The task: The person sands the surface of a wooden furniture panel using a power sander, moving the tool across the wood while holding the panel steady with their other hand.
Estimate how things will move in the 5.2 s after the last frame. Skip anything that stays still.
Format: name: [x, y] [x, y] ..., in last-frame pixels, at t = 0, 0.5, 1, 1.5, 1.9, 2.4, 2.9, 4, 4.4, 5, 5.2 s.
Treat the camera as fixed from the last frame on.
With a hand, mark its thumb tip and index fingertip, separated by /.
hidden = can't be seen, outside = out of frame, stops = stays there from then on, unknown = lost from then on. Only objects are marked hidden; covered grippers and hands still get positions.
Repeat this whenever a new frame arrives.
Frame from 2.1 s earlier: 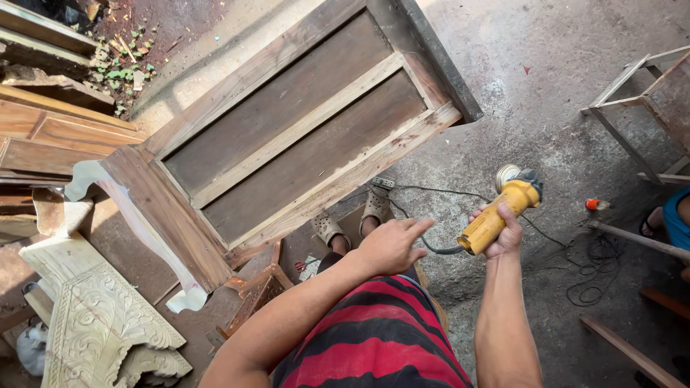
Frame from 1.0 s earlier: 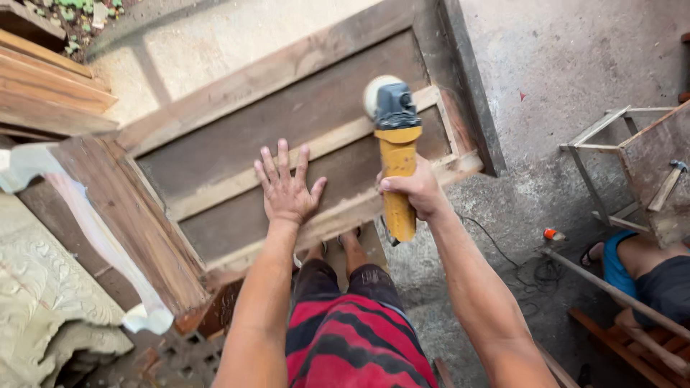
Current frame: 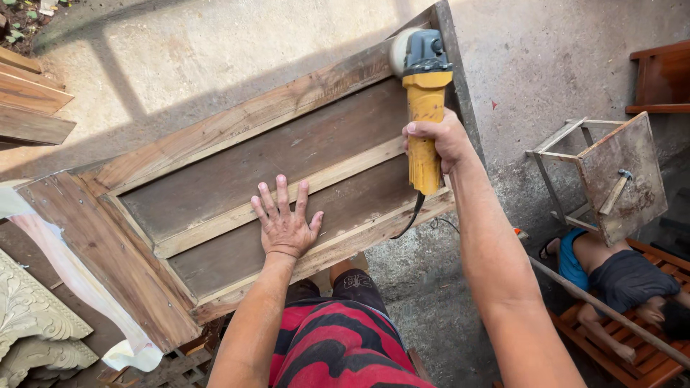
yellow angle grinder with sanding disc: [425, 109] [364, 141] [411, 128] [396, 122] [394, 125] [378, 143] [389, 137] [354, 145] [438, 121] [414, 129] [432, 117]
right hand: [406, 133]/[408, 124] [353, 166]/[356, 147] [397, 140]/[395, 136] [382, 135]/[381, 127] [381, 137]/[382, 129] [366, 163]/[369, 148] [378, 144]/[380, 140] [345, 156]/[347, 148] [426, 123]/[424, 123] [402, 137]/[402, 134] [423, 120]/[420, 121]

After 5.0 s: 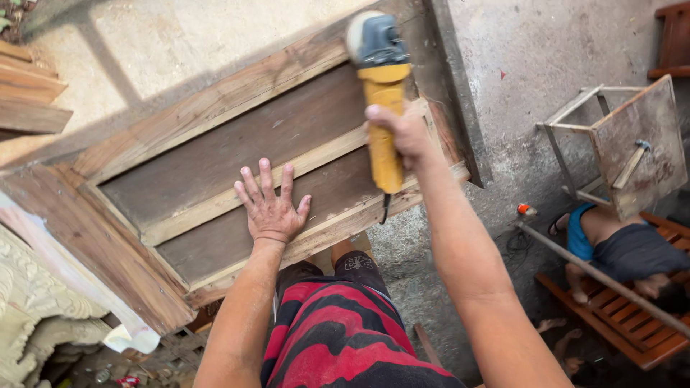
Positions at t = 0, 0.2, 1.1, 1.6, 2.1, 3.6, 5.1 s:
yellow angle grinder with sanding disc: [384, 101] [401, 86] [356, 82] [387, 71] [355, 86] [393, 52] [404, 216]
left hand: [308, 196]/[287, 162] [308, 195]/[287, 161] [308, 197]/[288, 164] [307, 196]/[285, 162] [302, 192]/[281, 159] [300, 195]/[280, 162] [290, 159]/[270, 132]
right hand: [370, 110]/[373, 107] [390, 91]/[390, 92] [341, 89]/[347, 90] [373, 76]/[378, 77] [342, 95]/[342, 92] [376, 61]/[373, 65] [395, 235]/[388, 219]

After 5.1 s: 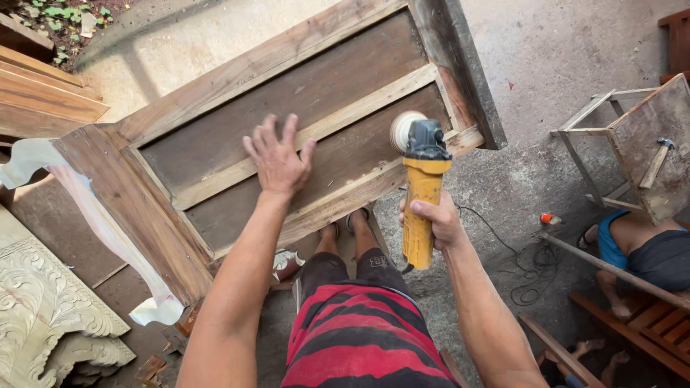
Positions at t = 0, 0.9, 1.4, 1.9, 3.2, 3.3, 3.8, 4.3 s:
yellow angle grinder with sanding disc: [423, 188] [382, 74] hidden hidden [343, 89] [360, 80] [414, 51] [331, 83]
left hand: [309, 143]/[291, 118] [280, 127]/[243, 102] [261, 138]/[229, 126] [262, 136]/[230, 117] [282, 124]/[245, 99] stops
right hand: [415, 205]/[406, 194] [372, 89]/[372, 83] unknown

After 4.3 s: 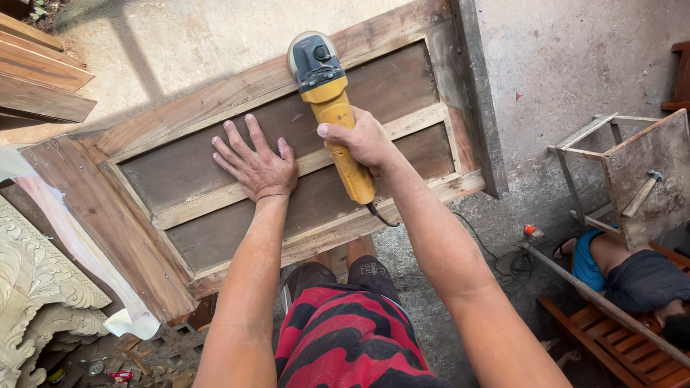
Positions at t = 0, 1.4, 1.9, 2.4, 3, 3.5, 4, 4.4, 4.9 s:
yellow angle grinder with sanding disc: [334, 116] [401, 88] [417, 77] [433, 82] [421, 105] [413, 117] [384, 111] [396, 113] [417, 108]
right hand: [325, 126]/[329, 120] [384, 91]/[381, 91] [406, 77]/[399, 80] [422, 84]/[411, 88] [409, 106]/[401, 106] [399, 139]/[388, 125] [368, 138]/[364, 121] [384, 126]/[383, 111] [406, 115]/[402, 105]

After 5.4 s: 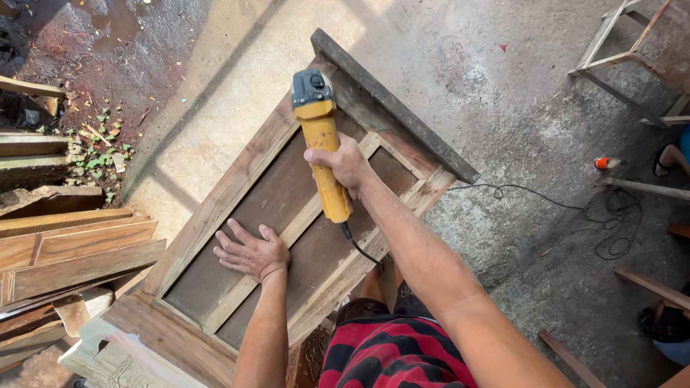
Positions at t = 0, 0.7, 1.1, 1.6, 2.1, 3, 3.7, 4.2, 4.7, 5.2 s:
yellow angle grinder with sanding disc: [321, 143] [328, 136] [383, 196] [457, 253] [420, 221] [461, 268] [374, 177] [415, 224] [417, 209] [408, 210]
left hand: [264, 229]/[228, 223] [264, 231]/[228, 225] [267, 232]/[232, 225] [274, 230]/[239, 222] [261, 234]/[228, 227] [360, 227]/[331, 201] [368, 246]/[340, 220] stops
right hand: [309, 155]/[312, 148] [314, 146]/[318, 141] [372, 206]/[373, 197] [445, 264]/[441, 249] [413, 238]/[409, 225] [454, 292]/[443, 270] [369, 198]/[368, 186] [405, 238]/[403, 224] [408, 224]/[406, 209] [402, 228]/[399, 219]

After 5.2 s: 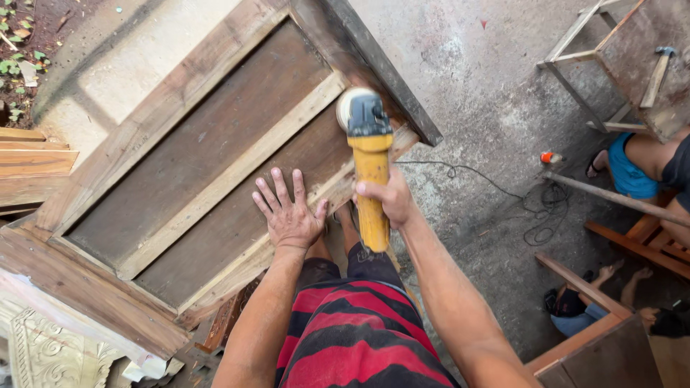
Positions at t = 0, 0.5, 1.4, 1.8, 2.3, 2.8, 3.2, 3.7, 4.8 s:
yellow angle grinder with sanding disc: [370, 167] [396, 187] [391, 196] [394, 195] [377, 178] [405, 205] [385, 180] [405, 211] [374, 163]
left hand: [325, 200]/[296, 170] [357, 204]/[344, 189] [395, 193]/[394, 210] [394, 195]/[390, 213] [376, 173]/[381, 199] [407, 205]/[401, 221] [384, 178]/[387, 196] [407, 205]/[397, 219] [298, 192]/[256, 171]
right hand: [361, 188]/[358, 176] [385, 209]/[382, 191] [389, 216]/[383, 194] [388, 213]/[382, 195] [375, 199]/[366, 179] [402, 226]/[394, 206] [380, 198]/[371, 185] [401, 222]/[394, 200] [366, 183]/[363, 169]

